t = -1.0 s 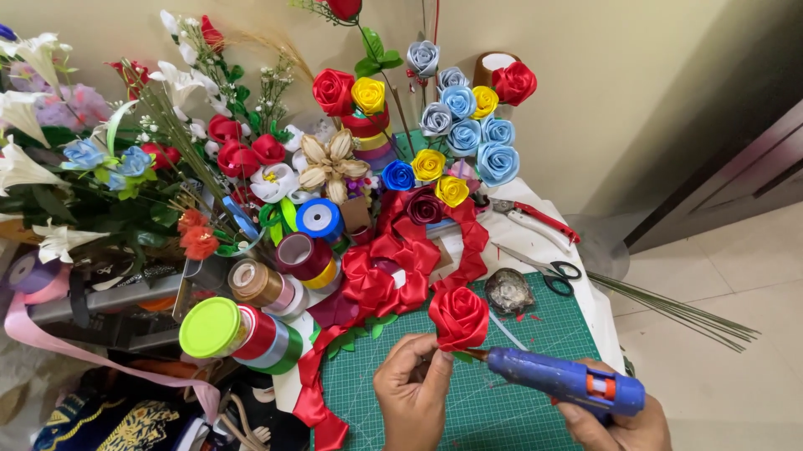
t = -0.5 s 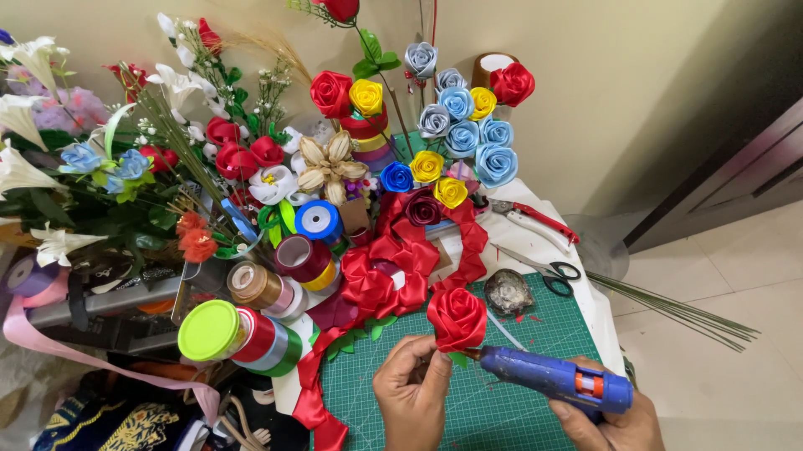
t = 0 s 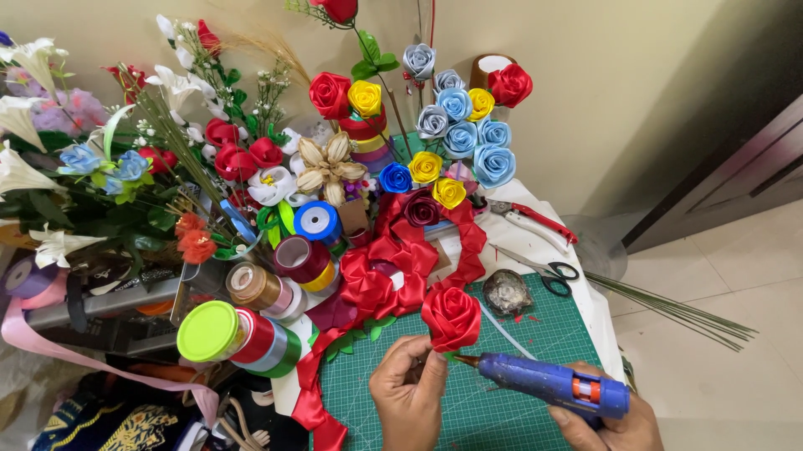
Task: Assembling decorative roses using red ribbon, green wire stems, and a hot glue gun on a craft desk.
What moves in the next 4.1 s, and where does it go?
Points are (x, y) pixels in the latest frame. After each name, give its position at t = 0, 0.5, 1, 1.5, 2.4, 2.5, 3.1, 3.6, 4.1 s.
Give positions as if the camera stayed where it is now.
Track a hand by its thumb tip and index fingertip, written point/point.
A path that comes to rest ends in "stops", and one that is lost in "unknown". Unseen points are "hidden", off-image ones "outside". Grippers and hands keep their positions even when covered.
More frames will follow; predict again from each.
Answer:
red ribbon rose with green stem: (450, 319) (456, 321) (432, 313) (437, 316) (463, 331) (466, 331) (472, 340) (479, 343) (502, 350)
blue hot glue gun: (555, 383) (559, 383) (583, 306) (526, 301) stops
left hand: (442, 349)/(444, 341) (445, 351)/(446, 340) (431, 347)/(437, 350) (436, 347)/(444, 352) (459, 360)/(463, 356) (460, 361)/(464, 356) (470, 369)/(469, 364) (470, 372)/(469, 370) (475, 379)/(470, 373)
right hand: (553, 405)/(561, 380) (555, 405)/(562, 380) (574, 328)/(569, 323) (522, 320)/(550, 284) (480, 376)/(489, 374) (481, 376)/(490, 372) (488, 389)/(494, 380) (491, 384)/(501, 378) (499, 386)/(540, 337)

